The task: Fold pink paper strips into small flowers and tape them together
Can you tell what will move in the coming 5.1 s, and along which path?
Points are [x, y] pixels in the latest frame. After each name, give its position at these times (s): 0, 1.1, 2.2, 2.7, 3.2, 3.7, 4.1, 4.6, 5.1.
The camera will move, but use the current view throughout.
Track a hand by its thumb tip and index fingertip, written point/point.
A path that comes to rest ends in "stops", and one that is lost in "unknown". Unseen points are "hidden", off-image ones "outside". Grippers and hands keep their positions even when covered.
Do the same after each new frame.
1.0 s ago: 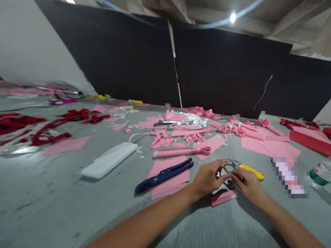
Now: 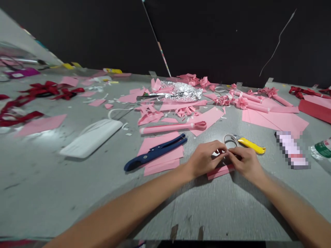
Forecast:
small folded pink paper strip: [220, 172] [220, 172] [214, 175] [215, 175] [215, 174] [216, 173] [221, 172] [227, 171] [229, 173]
left hand: [226, 153]/[228, 153] [216, 135]/[215, 131] [208, 197]/[213, 180] [209, 201]/[211, 181] [209, 199]/[211, 181] [209, 199]/[212, 182] [209, 190]/[208, 185] [216, 178]/[223, 176] [220, 190]/[227, 177]
right hand: [227, 152]/[225, 159] [225, 147]/[222, 146] [213, 172]/[215, 180] [212, 175]/[216, 183] [213, 175]/[217, 182] [217, 174]/[224, 180] [231, 170]/[233, 175] [232, 168]/[235, 175] [229, 168]/[229, 175]

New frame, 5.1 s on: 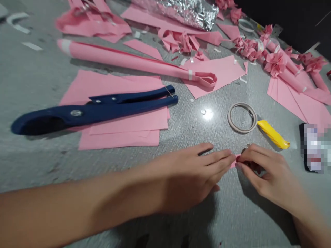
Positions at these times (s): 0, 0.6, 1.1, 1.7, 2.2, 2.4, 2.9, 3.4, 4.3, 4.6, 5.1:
small folded pink paper strip: [234, 163] [235, 162] [235, 161] [235, 161] [237, 159] [237, 158] [238, 158] [240, 159] [238, 158] [240, 158] [223, 160]
left hand: [219, 183]/[232, 169] [221, 184]/[232, 168] [223, 186]/[231, 167] [221, 187]/[232, 166] [222, 185]/[235, 168] [224, 184]/[234, 167] [225, 185]/[232, 169] [224, 184]/[235, 170] [225, 184]/[228, 173] [224, 185]/[234, 169] [224, 168]/[227, 163]
right hand: [240, 161]/[237, 169] [241, 162]/[237, 169] [242, 162]/[236, 168] [243, 161]/[238, 168] [248, 166]/[241, 170] [246, 165]/[242, 172] [245, 165]/[242, 172] [247, 162]/[243, 169] [245, 168]/[236, 169] [246, 161]/[243, 164] [236, 166]/[235, 166]

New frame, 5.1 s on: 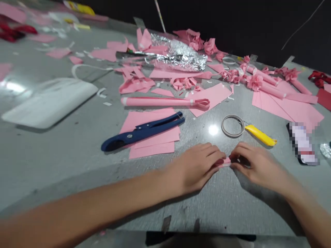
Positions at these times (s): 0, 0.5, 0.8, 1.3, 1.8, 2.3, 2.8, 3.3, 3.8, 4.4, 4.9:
small folded pink paper strip: [224, 163] [231, 157] [231, 163] [234, 165] [232, 157] [228, 155] [229, 156] [231, 154] [233, 156] [228, 155] [229, 155]
left hand: [221, 165]/[224, 162] [242, 154]/[226, 149] [232, 153]/[227, 155] [229, 160]/[224, 166] [229, 154]/[224, 162] [227, 149]/[223, 162] [228, 151]/[224, 162] [229, 151]/[227, 160] [228, 152]/[227, 160] [226, 150]/[224, 159] [227, 150]/[223, 162]
right hand: [233, 164]/[231, 164] [226, 156]/[226, 158] [224, 157]/[230, 167] [226, 162]/[230, 172] [227, 154]/[229, 166] [225, 155]/[227, 165] [228, 154]/[228, 165] [230, 153]/[233, 162] [232, 153]/[234, 162] [227, 152]/[228, 163] [226, 153]/[227, 162]

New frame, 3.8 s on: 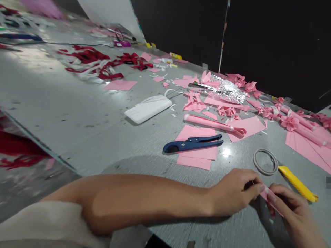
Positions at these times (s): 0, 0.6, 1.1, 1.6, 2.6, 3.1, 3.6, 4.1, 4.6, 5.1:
small folded pink paper strip: [267, 196] [262, 193] [264, 194] [264, 194] [264, 193] [264, 196] [267, 200] [262, 195] stops
left hand: [265, 190]/[262, 199] [262, 186]/[257, 197] [264, 188]/[256, 199] [262, 186]/[255, 196] [261, 188]/[261, 192] [262, 188]/[262, 194] [261, 189]/[264, 197] [260, 189]/[262, 193] [256, 189]/[257, 195] [259, 190]/[260, 195]
right hand: [267, 193]/[265, 204] [264, 190]/[259, 203] [262, 190]/[259, 202] [263, 189]/[260, 201] [260, 193]/[258, 204] [259, 192]/[256, 205] [259, 194]/[255, 205] [260, 195]/[256, 204] [261, 196]/[257, 206] [261, 198]/[256, 205]

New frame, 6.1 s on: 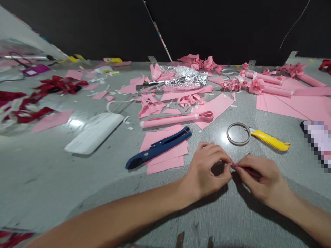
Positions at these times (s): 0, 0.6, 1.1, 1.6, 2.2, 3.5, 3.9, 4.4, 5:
small folded pink paper strip: [235, 167] [241, 162] [237, 163] [245, 151] [239, 172] [239, 177] [241, 178] [243, 179] [247, 178]
left hand: [228, 162]/[229, 167] [220, 148]/[226, 140] [234, 160]/[234, 169] [232, 159]/[229, 168] [235, 163]/[234, 170] [234, 165]/[236, 169] [233, 165]/[235, 168] [234, 164]/[235, 167] [235, 164]/[236, 167]
right hand: [236, 167]/[234, 176] [238, 160]/[236, 168] [232, 164]/[233, 174] [249, 150]/[249, 157] [234, 166]/[238, 175] [232, 165]/[240, 189] [233, 169]/[239, 178] stops

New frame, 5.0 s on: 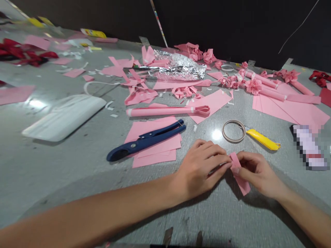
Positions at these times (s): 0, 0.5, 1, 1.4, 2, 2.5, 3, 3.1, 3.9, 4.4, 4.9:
small folded pink paper strip: [240, 174] [241, 175] [240, 175] [239, 174] [235, 174] [239, 173] [238, 182] [236, 183] [229, 168] [228, 163] [217, 160]
right hand: [228, 168]/[232, 174] [227, 168]/[233, 174] [227, 170]/[235, 176] [226, 170]/[233, 175] [228, 165]/[235, 181] [229, 166]/[234, 176] [224, 170]/[238, 183] [224, 169]/[237, 181] [226, 168]/[231, 177] [226, 165]/[228, 177] [229, 168]/[224, 177]

